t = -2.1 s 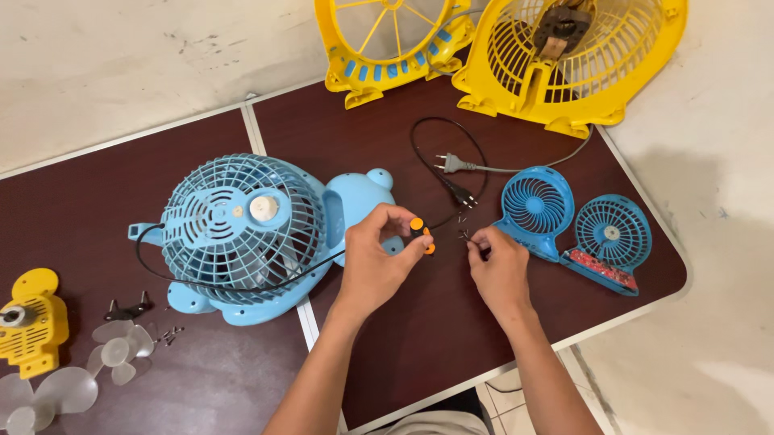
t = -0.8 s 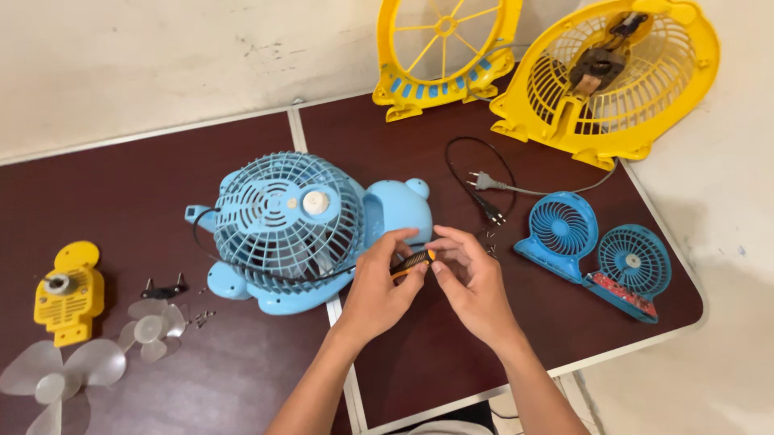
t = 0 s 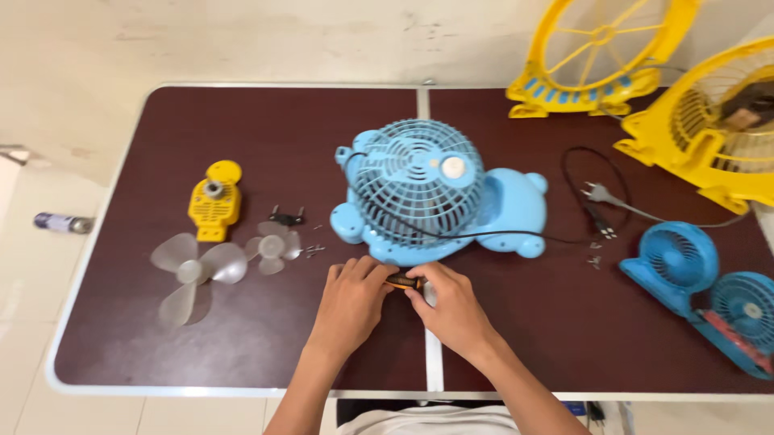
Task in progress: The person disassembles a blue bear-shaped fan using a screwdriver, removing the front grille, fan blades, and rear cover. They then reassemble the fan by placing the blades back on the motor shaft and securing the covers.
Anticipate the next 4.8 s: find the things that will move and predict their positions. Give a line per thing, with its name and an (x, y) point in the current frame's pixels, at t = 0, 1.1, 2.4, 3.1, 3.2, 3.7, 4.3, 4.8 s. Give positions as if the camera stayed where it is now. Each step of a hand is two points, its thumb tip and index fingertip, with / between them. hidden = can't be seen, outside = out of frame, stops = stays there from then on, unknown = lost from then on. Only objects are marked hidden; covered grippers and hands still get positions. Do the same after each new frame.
orange and black screwdriver: (403, 282) (329, 274) (320, 284) stops
black power cord with plug: (544, 237) (544, 237) (503, 165) (570, 181) stops
left hand: (387, 289)/(393, 272) (317, 286)/(320, 258) (435, 210)/(435, 179) (499, 248)/(509, 210) (514, 257)/(528, 211) (510, 255)/(528, 210) (514, 254)/(526, 210) (515, 254)/(522, 212)
right hand: (409, 293)/(412, 275) (361, 288)/(360, 268) (500, 173)/(505, 164) (540, 230)/(548, 201) (543, 239)/(552, 212) (540, 255)/(543, 235) (527, 262)/(545, 235) (526, 262)/(546, 238)

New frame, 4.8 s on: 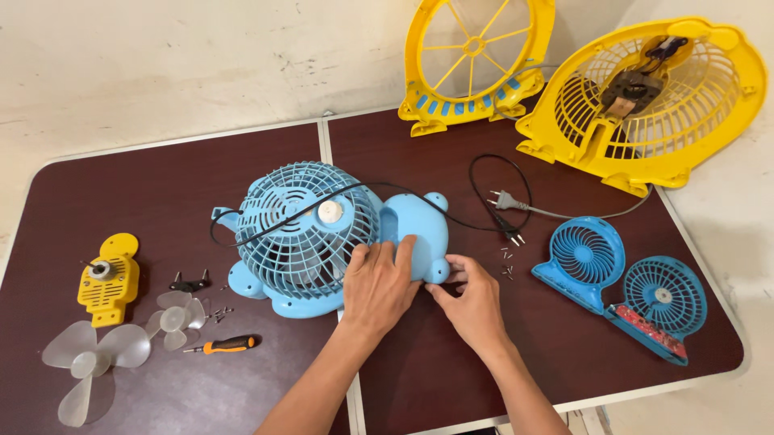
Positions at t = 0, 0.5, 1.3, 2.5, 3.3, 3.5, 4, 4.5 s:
blue bear fan rear housing with grille: (321, 231) (321, 230) (319, 226) (301, 222) (305, 210) (308, 206) (303, 201) (282, 190)
black power cord with plug: (447, 215) (447, 215) (447, 215) (447, 215) (447, 215) (447, 215) (447, 215) (407, 127)
left hand: (415, 281)/(408, 239) (416, 282)/(408, 238) (418, 280)/(400, 228) (380, 270)/(364, 225) (373, 265)/(360, 220) (377, 262)/(375, 222) (371, 249)/(367, 205) (344, 233)/(342, 186)
right hand: (430, 285)/(447, 257) (433, 285)/(447, 256) (444, 274)/(444, 241) (440, 226)/(426, 202) (356, 308)/(355, 262) (369, 296)/(366, 264) (397, 283)/(379, 249) (410, 136)/(397, 100)

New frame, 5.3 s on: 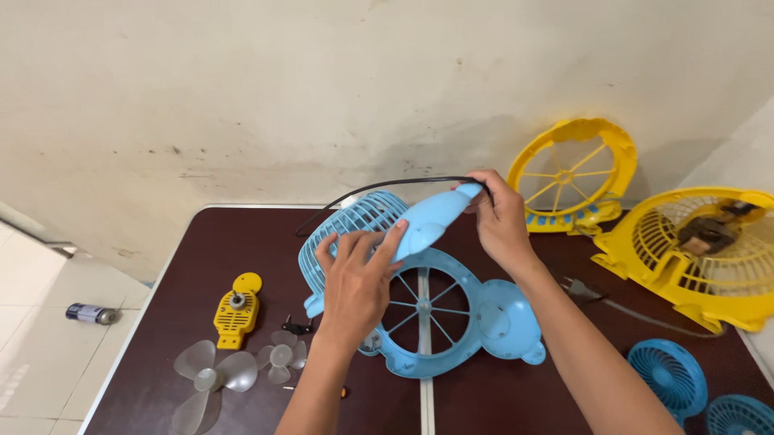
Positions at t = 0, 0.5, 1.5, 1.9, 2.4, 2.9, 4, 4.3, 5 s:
blue bear fan rear housing with grille: (373, 236) (362, 221) (350, 216) (388, 217) (439, 262) (451, 282) (442, 279) (440, 271) (444, 263)
translucent three-blade propeller: hidden hidden (346, 235) (385, 240) (438, 278) (450, 297) (446, 290) (442, 278) (444, 266)
black power cord with plug: (466, 179) (317, 184) (391, 185) (447, 184) (515, 227) (529, 258) (524, 263) (552, 264) (552, 264)
left hand: (395, 261)/(402, 222) (332, 222)/(318, 185) (288, 193)/(267, 163) (321, 232)/(274, 188) (358, 248)/(363, 237) (384, 262)/(387, 254) (490, 394)/(491, 359) (492, 371)/(487, 355) (461, 334)/(482, 324)
right hand: (471, 183)/(462, 181) (403, 173)/(401, 169) (384, 186)/(380, 185) (431, 187)/(432, 191) (497, 230)/(502, 238) (511, 254)/(514, 262) (512, 258)/(511, 258) (527, 283)/(531, 261) (514, 375)/(517, 372)

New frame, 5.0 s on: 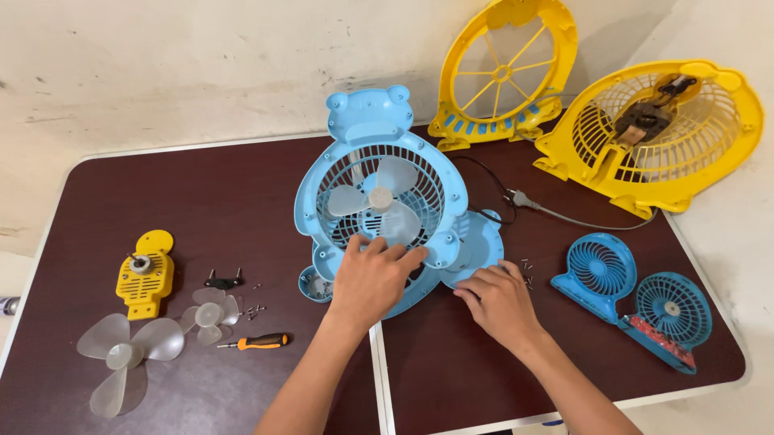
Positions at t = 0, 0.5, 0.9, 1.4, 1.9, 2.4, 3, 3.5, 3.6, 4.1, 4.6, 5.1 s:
blue bear fan rear housing with grille: (379, 196) (371, 190) (369, 185) (373, 187) (373, 184) (373, 184) (373, 184) (373, 184) (373, 184) (377, 191) (375, 182) (401, 220)
translucent three-blade propeller: (380, 198) (371, 190) (369, 186) (374, 188) (374, 185) (374, 185) (374, 185) (374, 185) (374, 185) (378, 190) (377, 186) (403, 224)
left hand: (399, 264)/(420, 250) (390, 251)/(410, 238) (402, 248)/(411, 231) (433, 258)/(443, 225) (521, 275)/(540, 252) (524, 287)/(541, 266) (531, 280)/(549, 259) (399, 238)/(401, 211) (367, 233)/(366, 205) (314, 198)/(286, 176) (300, 202)/(284, 183) (316, 241)/(302, 219)
right hand: (459, 293)/(462, 290) (448, 280)/(450, 277) (447, 290)/(437, 286) (448, 293)/(447, 285) (550, 277)/(552, 271) (550, 280)/(552, 275) (557, 265)/(557, 256) (444, 236)/(441, 214) (422, 233)/(419, 208) (422, 192)/(446, 152) (444, 177)/(452, 155) (483, 222)/(487, 198)

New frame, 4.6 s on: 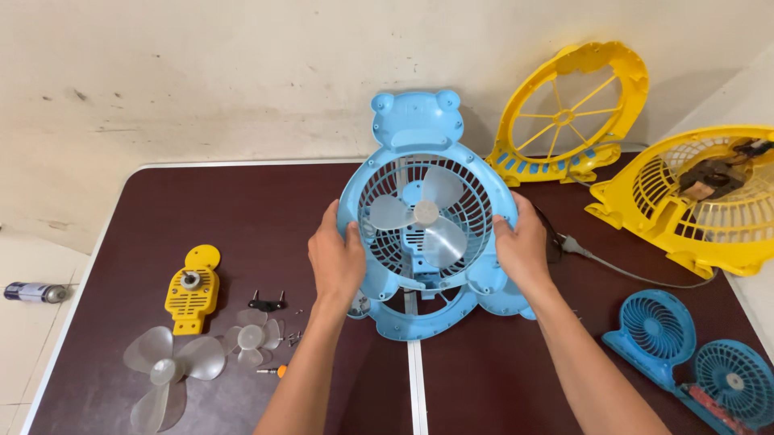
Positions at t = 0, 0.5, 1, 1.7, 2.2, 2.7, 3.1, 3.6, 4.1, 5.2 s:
blue bear fan rear housing with grille: (423, 208) (450, 251) (450, 286) (446, 275) (459, 274) (485, 258) (488, 252) (458, 263) (451, 266) (452, 278)
blue bear-shaped spoked front cover: (423, 296) (423, 296) (423, 296) (385, 297) (383, 286) (382, 270) (324, 242) (274, 207) (282, 186) (320, 150)
translucent three-blade propeller: (424, 213) (453, 259) (453, 295) (437, 278) (444, 278) (465, 264) (468, 260) (440, 269) (430, 265) (413, 251)
left hand: (352, 223)/(337, 201) (370, 267)/(356, 242) (377, 299)/(361, 274) (358, 317)/(359, 288) (353, 302)/(347, 281) (319, 284)/(311, 259) (260, 267)/(244, 241) (209, 243)/(182, 220) (222, 237)/(196, 215) (266, 201)/(208, 195)
right hand: (497, 212)/(506, 190) (539, 266)/(544, 241) (524, 297)/(544, 260) (422, 303)/(430, 273) (435, 298)/(442, 281) (456, 280)/(462, 264) (460, 277)/(466, 260) (432, 286)/(438, 271) (427, 280)/(432, 269) (367, 175)/(372, 164)

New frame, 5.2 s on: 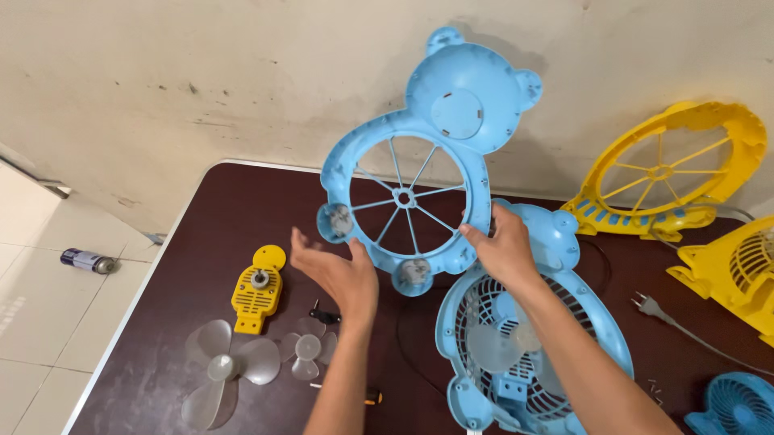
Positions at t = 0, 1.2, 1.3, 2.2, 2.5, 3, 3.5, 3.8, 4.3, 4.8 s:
blue bear-shaped spoked front cover: (409, 187) (428, 165) stops
translucent three-blade propeller: (522, 338) (522, 338) (522, 338) (562, 372) (565, 372) (555, 371) (555, 376) (557, 380) (583, 374) (530, 356)
left hand: (355, 239)/(301, 226) (382, 193)/(339, 159) (382, 194)/(342, 159) (547, 400)/(529, 354) (540, 391)/(526, 346) (536, 359)/(517, 358) (538, 355)/(516, 362) (541, 352)/(519, 361) (560, 364)/(535, 338) (506, 356)/(495, 324)
right hand: (462, 227)/(467, 215) (487, 181)/(514, 151) (494, 184)/(518, 151) (548, 371)/(551, 354) (548, 367)/(551, 369) (537, 353)/(531, 354) (540, 352)/(537, 361) (540, 351)/(535, 360) (560, 341)/(554, 351) (521, 335)/(520, 324)

